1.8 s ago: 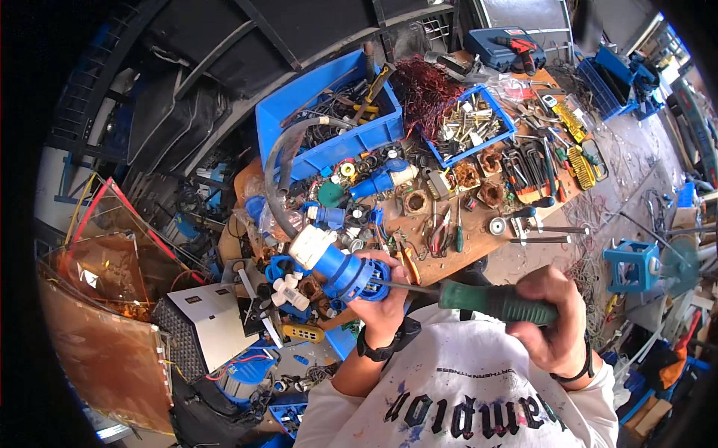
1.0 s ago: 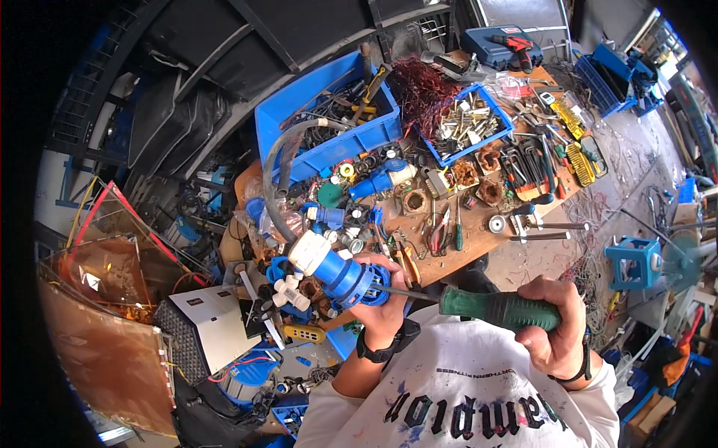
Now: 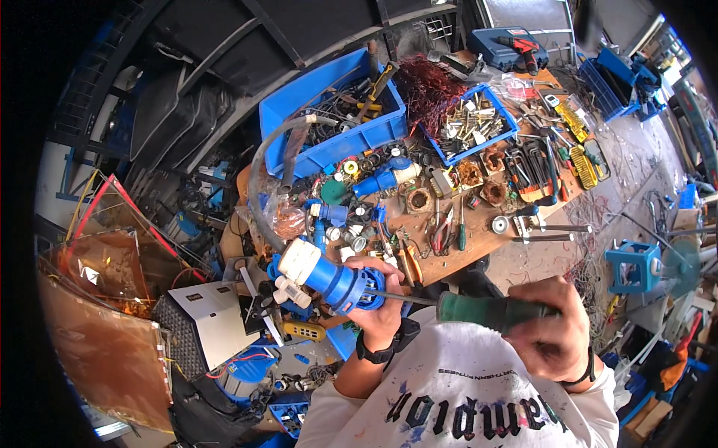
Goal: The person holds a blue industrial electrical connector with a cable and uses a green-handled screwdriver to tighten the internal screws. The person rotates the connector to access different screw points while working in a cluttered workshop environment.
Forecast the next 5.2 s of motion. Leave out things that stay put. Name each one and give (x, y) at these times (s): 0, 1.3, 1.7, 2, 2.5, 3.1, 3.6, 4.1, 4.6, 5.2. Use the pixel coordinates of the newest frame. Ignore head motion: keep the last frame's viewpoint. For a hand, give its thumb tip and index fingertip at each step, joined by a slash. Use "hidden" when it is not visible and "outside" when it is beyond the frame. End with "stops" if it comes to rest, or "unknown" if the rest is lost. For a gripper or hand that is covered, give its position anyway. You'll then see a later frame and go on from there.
blue industrial connector with cable: (330, 279) (335, 283) (338, 281) (339, 281) (342, 285) (345, 277) (346, 268) (352, 265) stops
large green-handled screwdriver: (470, 309) (474, 319) (475, 332) (479, 335) (488, 342) (489, 330) (488, 318) (494, 311) (499, 303) (498, 304)
left hand: (396, 274)/(360, 261) (400, 279)/(364, 262) (402, 279)/(367, 263) (409, 280)/(373, 269) (408, 283)/(375, 269) (412, 277)/(380, 261) (416, 268)/(382, 256) (419, 266)/(386, 251) (424, 263)/(392, 251) (422, 268)/(391, 255)
right hand: (500, 346)/(521, 310) (504, 361)/(527, 329) (500, 366)/(534, 360) (503, 374)/(548, 349) (509, 382)/(562, 356) (509, 374)/(563, 341) (511, 363)/(561, 328) (515, 357)/(564, 320) (524, 361)/(554, 313) (532, 374)/(560, 301)

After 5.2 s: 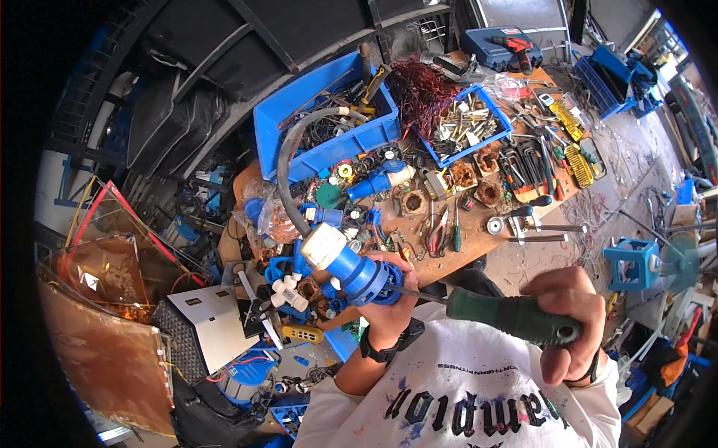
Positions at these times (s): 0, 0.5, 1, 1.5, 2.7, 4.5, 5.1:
blue industrial connector with cable: (349, 268) (363, 269) (422, 258) (479, 265) (391, 185) (404, 229) (367, 242)
large green-handled screwdriver: (485, 310) (501, 298) (580, 266) (617, 252) (642, 200) (586, 260) (544, 307)
left hand: (413, 272)/(383, 260) (427, 274)/(406, 267) (484, 259)/(456, 247) (530, 251)/(503, 246) (413, 200)/(388, 195) (482, 257)/(440, 225) (448, 273)/(404, 237)
right hand: (519, 378)/(547, 307) (533, 351)/(560, 279) (609, 284)/(624, 266) (639, 267)/(650, 247) (659, 222)/(666, 203) (629, 294)/(639, 252) (581, 348)/(610, 311)

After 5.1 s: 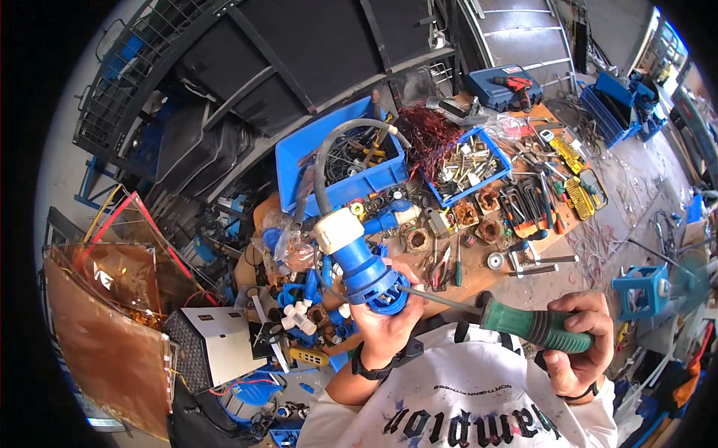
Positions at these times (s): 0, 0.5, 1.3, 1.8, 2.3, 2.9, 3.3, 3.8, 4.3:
blue industrial connector with cable: (358, 263) (339, 281) (331, 302) (335, 295) (338, 292) (336, 293) (337, 300) (339, 306) (355, 284)
large green-handled screwdriver: (501, 318) (476, 342) (465, 356) (464, 353) (459, 353) (460, 346) (461, 347) (460, 352) (463, 335)
left hand: (424, 291)/(387, 260) (404, 310)/(366, 280) (393, 313)/(368, 301) (399, 316)/(360, 293) (397, 312)/(360, 290) (395, 311)/(361, 292) (394, 313)/(365, 299) (395, 319)/(366, 304) (403, 307)/(370, 287)
right hand: (540, 356)/(568, 322) (510, 383)/(543, 355) (499, 393)/(526, 355) (502, 387)/(513, 362) (498, 390)/(506, 363) (495, 381)/(507, 343) (490, 384)/(491, 341) (492, 378)/(486, 343) (483, 362)/(475, 346)

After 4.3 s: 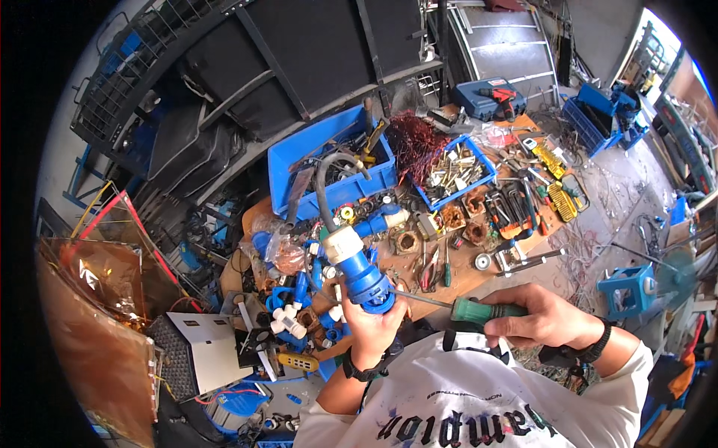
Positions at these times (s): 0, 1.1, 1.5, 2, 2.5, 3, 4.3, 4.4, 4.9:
blue industrial connector with cable: (357, 270) (369, 259) (392, 259) (425, 264) (454, 267) (474, 263) (484, 264) stops
large green-handled screwdriver: (467, 310) (461, 290) (496, 274) (554, 247) (585, 242) (596, 243) (591, 240) (598, 244) (597, 247)
left hand: (403, 292)/(372, 272) (408, 283)/(383, 267) (428, 279)/(401, 264) (471, 278)/(442, 266) (497, 278)/(475, 265) (516, 268)/(496, 259) (524, 266)/(512, 265) (523, 265)/(511, 262) (520, 271)/(508, 264)
right hand: (490, 333)/(478, 322) (490, 308)/(482, 278) (522, 302)/(532, 261) (580, 264)/(593, 234) (612, 252)/(613, 222) (619, 254)/(619, 222) (616, 245)/(615, 228) (618, 257)/(626, 227) (620, 261)/(625, 226)

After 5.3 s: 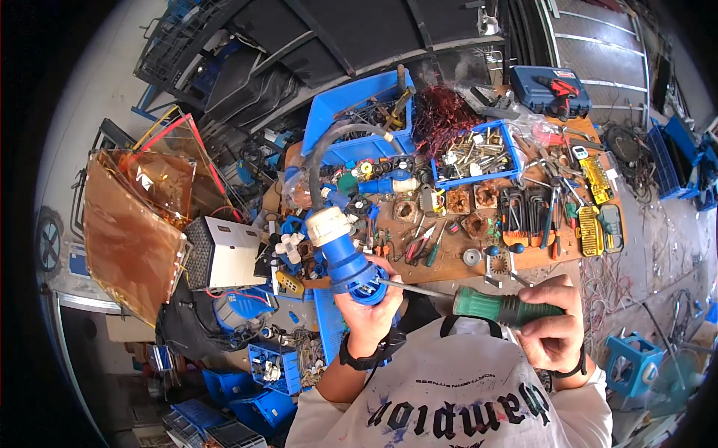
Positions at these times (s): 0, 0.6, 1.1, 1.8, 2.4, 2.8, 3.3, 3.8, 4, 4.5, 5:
blue industrial connector with cable: (343, 256) (332, 259) (318, 254) (345, 257) (337, 254) (339, 252) (337, 258) (337, 270) (333, 271) stops
large green-handled screwdriver: (478, 305) (483, 301) (493, 290) (477, 305) (473, 284) (477, 292) (474, 290) (480, 305) (475, 301) (472, 309) (466, 306)
left hand: (400, 278)/(378, 268) (389, 282)/(358, 259) (376, 285)/(341, 248) (400, 284)/(370, 264) (395, 276)/(366, 259) (395, 274)/(371, 263) (397, 280)/(374, 269) (396, 289)/(372, 277) (392, 288)/(367, 278) (392, 288)/(362, 272) (391, 290)/(359, 272)
right hand: (516, 331)/(528, 323) (511, 327)/(534, 281) (524, 317)/(531, 265) (514, 351)/(553, 298) (521, 324)/(551, 253) (509, 337)/(549, 272) (514, 321)/(544, 266) (506, 347)/(554, 279) (517, 337)/(538, 290) (509, 340)/(540, 298) (498, 329)/(509, 294)

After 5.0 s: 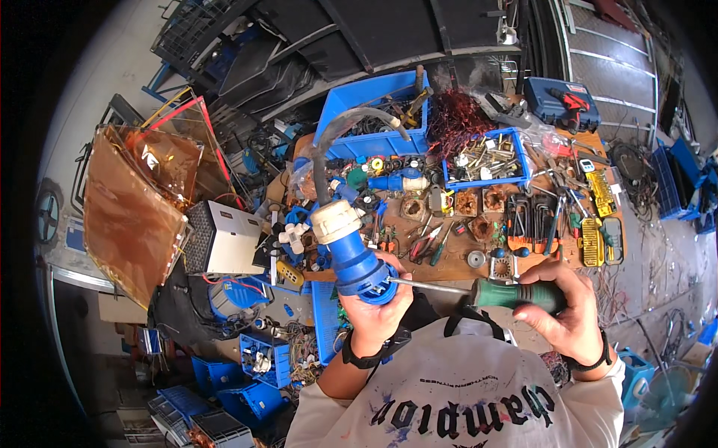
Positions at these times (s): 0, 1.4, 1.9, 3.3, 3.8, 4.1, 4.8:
blue industrial connector with cable: (351, 254) (353, 254) (360, 251) (299, 218) (306, 207) (339, 177) (348, 166)
large green-handled screwdriver: (487, 293) (490, 287) (497, 287) (348, 266) (347, 263) (396, 269) (442, 308)
left hand: (409, 277)/(380, 256) (411, 274)/(390, 265) (416, 276)/(399, 267) (330, 246)/(301, 215) (328, 237)/(310, 209) (340, 200)/(328, 183) (343, 184)/(337, 169)
right hand: (516, 316)/(527, 283) (560, 280)/(537, 260) (533, 323)/(558, 261) (349, 281)/(385, 240) (334, 289)/(364, 266) (382, 286)/(411, 280) (428, 323)/(451, 322)

